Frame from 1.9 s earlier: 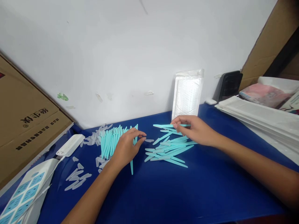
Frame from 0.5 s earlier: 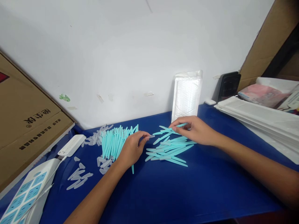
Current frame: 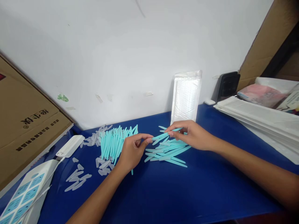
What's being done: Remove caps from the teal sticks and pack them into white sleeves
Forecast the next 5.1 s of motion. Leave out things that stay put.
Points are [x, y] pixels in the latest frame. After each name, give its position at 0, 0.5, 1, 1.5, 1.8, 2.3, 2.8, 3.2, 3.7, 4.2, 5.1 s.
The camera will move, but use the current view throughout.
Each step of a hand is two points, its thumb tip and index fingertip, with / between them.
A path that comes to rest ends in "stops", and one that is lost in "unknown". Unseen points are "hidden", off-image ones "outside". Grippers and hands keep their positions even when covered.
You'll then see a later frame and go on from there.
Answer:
bunch of teal sticks: [133, 131] [133, 131] [133, 131] [133, 131] [133, 131] [133, 131] [133, 131] [133, 131] [126, 146] [125, 144] [149, 129]
left hand: [152, 138]/[153, 138] [139, 130]/[138, 132] [152, 144]/[152, 145] [162, 158]/[161, 154] [157, 150]/[155, 151] [152, 144]/[141, 153] [130, 163]/[131, 158] [126, 130]/[123, 132] [111, 120]/[110, 122] [113, 120]/[113, 122] [160, 147]/[157, 154]
right hand: [169, 134]/[165, 134] [176, 128]/[173, 129] [174, 133]/[172, 135] [173, 144]/[171, 144] [174, 142]/[173, 142] [171, 144]/[173, 144] [174, 135]/[178, 138] [155, 135]/[161, 139] [128, 149]/[131, 146] [128, 136]/[133, 139] [151, 128]/[156, 131]

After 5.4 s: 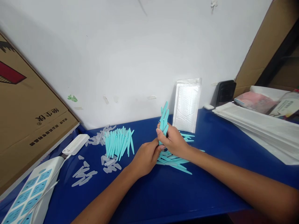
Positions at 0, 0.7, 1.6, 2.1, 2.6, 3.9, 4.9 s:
bunch of teal sticks: [164, 124] [174, 114] [158, 120] [173, 121] [171, 133] [170, 136] [173, 128]
left hand: [163, 146]/[162, 152] [146, 129]/[147, 135] [135, 141]/[133, 128] [145, 135]/[138, 128] [147, 131]/[140, 125] [147, 129]/[141, 126] [152, 131]/[145, 128]
right hand: [156, 130]/[161, 135] [171, 118]/[173, 128] [159, 125]/[163, 128] [171, 127]/[176, 133] [169, 152]/[173, 157] [168, 153]/[172, 159] [166, 143]/[178, 152]

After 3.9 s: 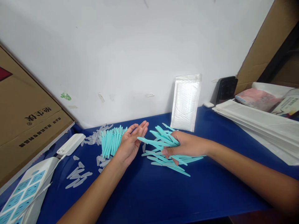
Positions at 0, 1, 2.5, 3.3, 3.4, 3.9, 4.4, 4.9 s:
bunch of teal sticks: [163, 141] [166, 131] [175, 126] [174, 127] [173, 128] [173, 128] [176, 119] [174, 123]
small translucent cap: [144, 147] [144, 147] [145, 138] [152, 138] [153, 138] [154, 142] hidden hidden
left hand: [144, 129]/[137, 125] [148, 131]/[141, 128] [147, 140]/[144, 143] [149, 138]/[150, 139] [151, 138]/[151, 139] [153, 140]/[154, 140] [138, 132]/[136, 134] [125, 139]/[118, 143]
right hand: [164, 156]/[168, 161] [162, 145]/[175, 153] [173, 133]/[176, 139] [172, 135]/[181, 141] [170, 136]/[182, 142] [172, 134]/[184, 140] [175, 123]/[181, 128] [173, 126]/[179, 133]

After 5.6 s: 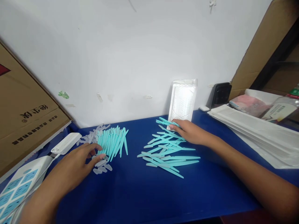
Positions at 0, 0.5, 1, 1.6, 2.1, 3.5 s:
handful of translucent caps: [102, 166] [100, 167] [98, 167] [99, 169] [98, 171] [88, 147]
left hand: [103, 156]/[100, 150] [113, 165]/[99, 157] [110, 165]/[102, 156] [108, 169]/[106, 159] [109, 169]/[106, 176] [91, 136]/[83, 139]

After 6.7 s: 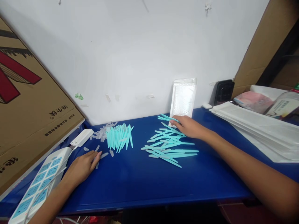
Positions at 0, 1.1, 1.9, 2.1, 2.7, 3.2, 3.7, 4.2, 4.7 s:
bunch of teal sticks: [170, 119] [169, 118] [169, 119] [167, 120] [165, 122] [166, 122] [166, 123] [167, 122] [163, 127]
handful of translucent caps: hidden [97, 141] [132, 127] [138, 128] [140, 132] hidden hidden hidden hidden
right hand: [170, 121]/[172, 126] [171, 120]/[173, 126] [169, 120]/[171, 127] [167, 120]/[171, 130] [165, 123]/[171, 133] [164, 123]/[170, 132] [164, 125]/[171, 131] [165, 125]/[172, 130] [161, 130]/[167, 135]

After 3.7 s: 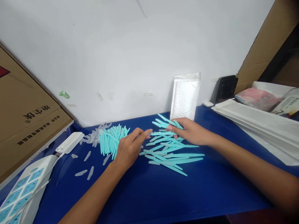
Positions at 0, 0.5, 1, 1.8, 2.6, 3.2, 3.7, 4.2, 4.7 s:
bunch of teal sticks: [168, 124] [169, 124] [165, 130] [169, 127] [168, 133] [169, 128] stops
handful of translucent caps: hidden hidden hidden [139, 136] [144, 143] [140, 137] [140, 137] [140, 137] [141, 132]
left hand: [142, 139]/[151, 131] [144, 138]/[153, 131] [152, 141]/[159, 134] [148, 132]/[151, 136] [155, 140]/[153, 150] [151, 135]/[152, 135] [148, 136]/[151, 133] [150, 134]/[150, 138] [146, 130]/[144, 135]
right hand: [167, 128]/[174, 134] [168, 128]/[175, 133] [163, 133]/[170, 139] [167, 130]/[176, 133] [166, 140]/[174, 142] [167, 131]/[176, 136] [167, 129]/[170, 135] [167, 132]/[165, 132] [169, 129]/[171, 133]

